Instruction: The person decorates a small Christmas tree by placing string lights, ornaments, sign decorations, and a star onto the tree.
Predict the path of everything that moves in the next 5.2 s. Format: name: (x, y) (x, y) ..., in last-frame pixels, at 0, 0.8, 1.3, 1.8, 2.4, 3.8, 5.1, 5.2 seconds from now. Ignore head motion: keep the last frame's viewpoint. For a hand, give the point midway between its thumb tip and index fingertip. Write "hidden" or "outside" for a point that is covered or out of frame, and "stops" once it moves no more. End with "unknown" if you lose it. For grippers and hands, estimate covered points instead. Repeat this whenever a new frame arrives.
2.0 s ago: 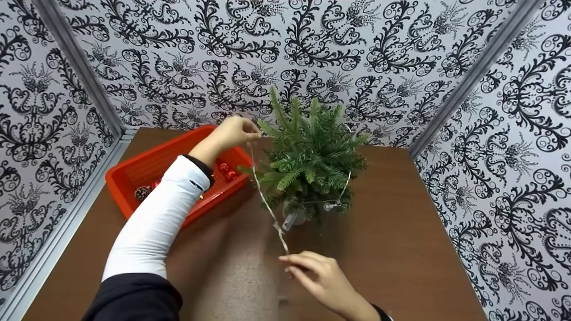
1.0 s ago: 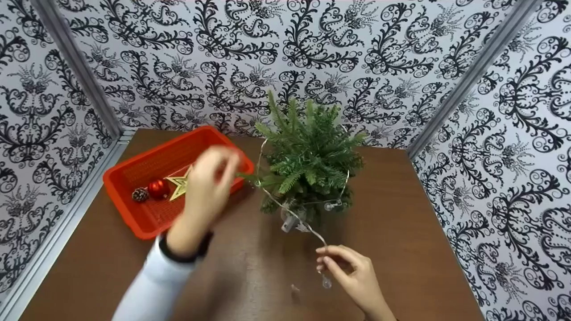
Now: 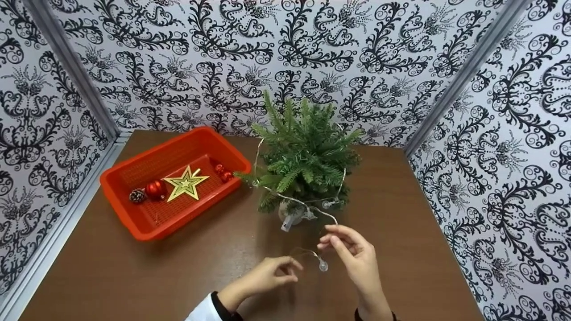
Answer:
string lights: (302, 202) (308, 201) (308, 197) (313, 189) (327, 169) (319, 160) (313, 160) (313, 160)
left hand: (301, 276) (260, 237) (262, 211) (286, 163) (310, 113) (286, 147) (285, 154) (284, 154)
right hand: (331, 236) (349, 214) (349, 207) (357, 188) (358, 170) (344, 171) stops

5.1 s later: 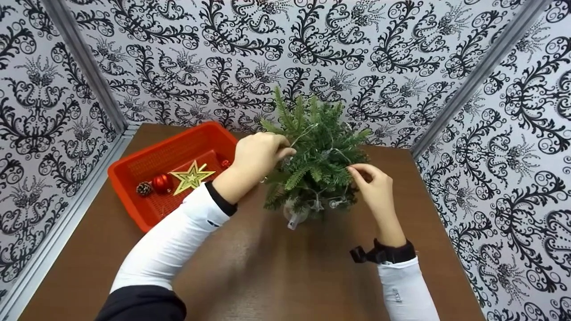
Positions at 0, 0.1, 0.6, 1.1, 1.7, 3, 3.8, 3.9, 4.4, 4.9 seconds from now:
long red finial ornament: (224, 163) (224, 163) (224, 163) (224, 163) (224, 163) hidden (230, 155) (230, 151) (224, 127) (215, 133)
left hand: (293, 152) (292, 151) (269, 133) (210, 129) (210, 148) (230, 177) (230, 162) (230, 155) (227, 129) (219, 138)

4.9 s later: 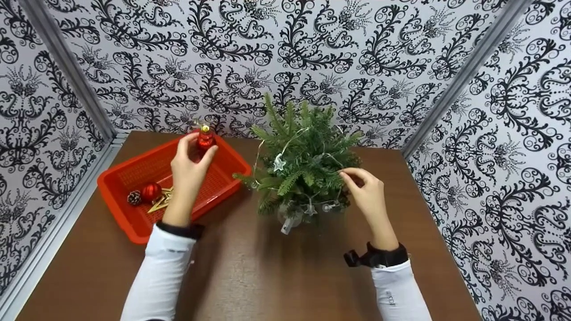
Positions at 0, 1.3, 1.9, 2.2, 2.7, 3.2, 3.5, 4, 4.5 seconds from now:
long red finial ornament: (204, 142) (277, 243) (287, 249) (287, 251) (286, 249) (292, 248) (297, 248) (315, 238) (319, 228)
left hand: (210, 144) (283, 243) (294, 252) (294, 252) (293, 252) (298, 251) (306, 249) (322, 238) (325, 225)
right hand: (342, 175) (360, 184) (306, 234) (299, 241) (300, 244) (308, 234) (311, 228) (326, 204) (329, 190)

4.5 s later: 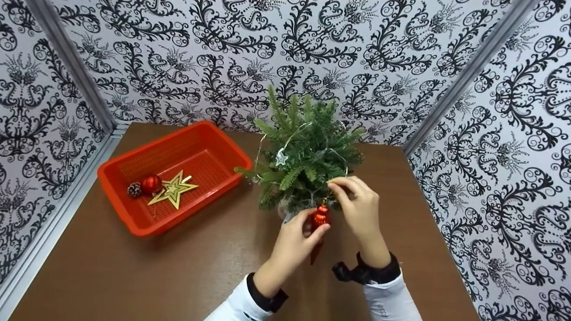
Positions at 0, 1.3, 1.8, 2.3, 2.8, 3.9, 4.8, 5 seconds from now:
left hand: (326, 221) (327, 220) (323, 220) (324, 225) (318, 230) (266, 215) (219, 189) (197, 177)

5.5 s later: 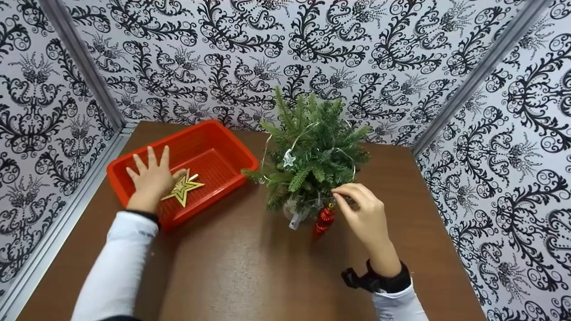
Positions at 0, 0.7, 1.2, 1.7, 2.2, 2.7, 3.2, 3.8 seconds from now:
red ball ornament: hidden hidden hidden hidden (167, 168) (179, 152) (201, 169) (242, 222)
left hand: (178, 158) (170, 179) unknown

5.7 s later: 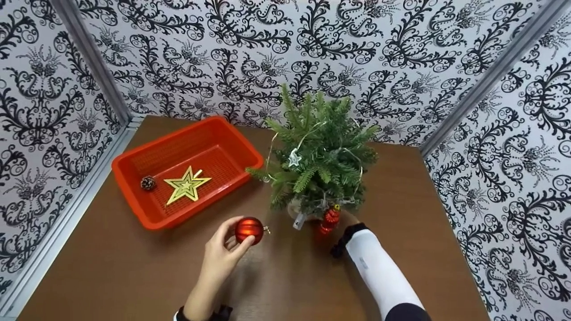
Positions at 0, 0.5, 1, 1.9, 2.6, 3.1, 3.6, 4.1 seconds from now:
red ball ornament: (249, 231) (249, 231) (242, 230) (247, 232) (256, 235) (252, 234) (254, 233) (265, 236)
left hand: (251, 229) (251, 230) (243, 229) (248, 232) (256, 234) (253, 233) (255, 233) (265, 235)

